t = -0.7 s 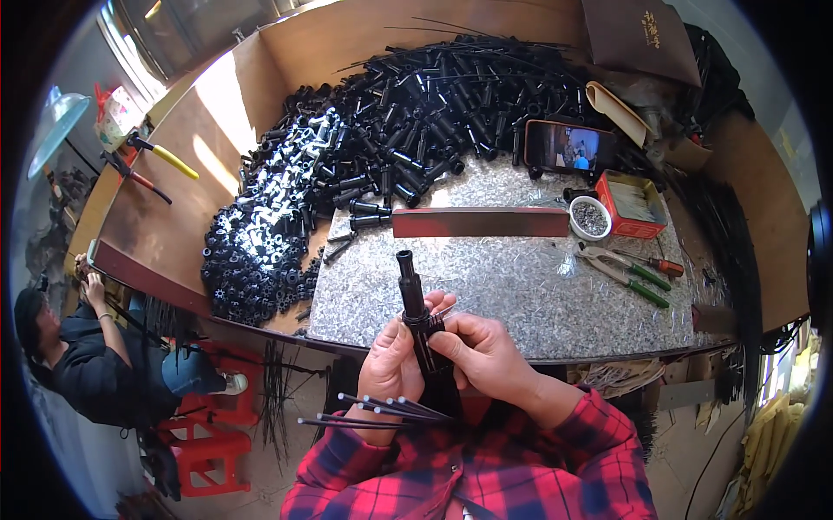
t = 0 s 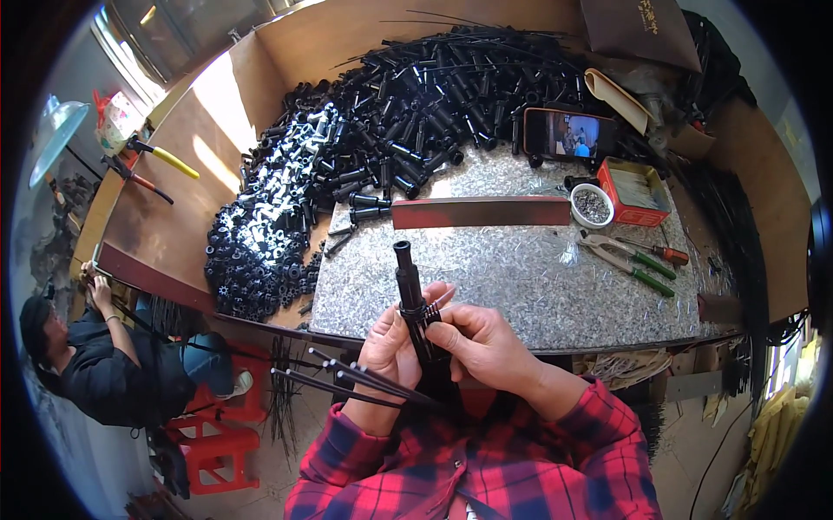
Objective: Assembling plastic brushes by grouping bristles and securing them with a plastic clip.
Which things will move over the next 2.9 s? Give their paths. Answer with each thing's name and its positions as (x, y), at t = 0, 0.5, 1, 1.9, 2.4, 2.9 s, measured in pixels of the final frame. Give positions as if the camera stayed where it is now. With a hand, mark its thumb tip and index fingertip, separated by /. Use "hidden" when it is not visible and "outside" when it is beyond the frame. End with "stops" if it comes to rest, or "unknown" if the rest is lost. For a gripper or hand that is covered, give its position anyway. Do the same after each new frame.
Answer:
black plastic tube with attached thin rods: (416, 315) (416, 318) (407, 314) (329, 332) (322, 351) (318, 368)
left hand: (397, 317)/(428, 291) (400, 315)/(436, 289) (399, 312)/(427, 281) (340, 349)/(323, 321) (334, 361)/(322, 344) (323, 386)/(325, 349)
right hand: (430, 330)/(421, 334) (430, 331)/(429, 342) (420, 330)/(429, 339) (351, 351)/(361, 347) (348, 364)/(364, 364) (338, 377)/(362, 379)

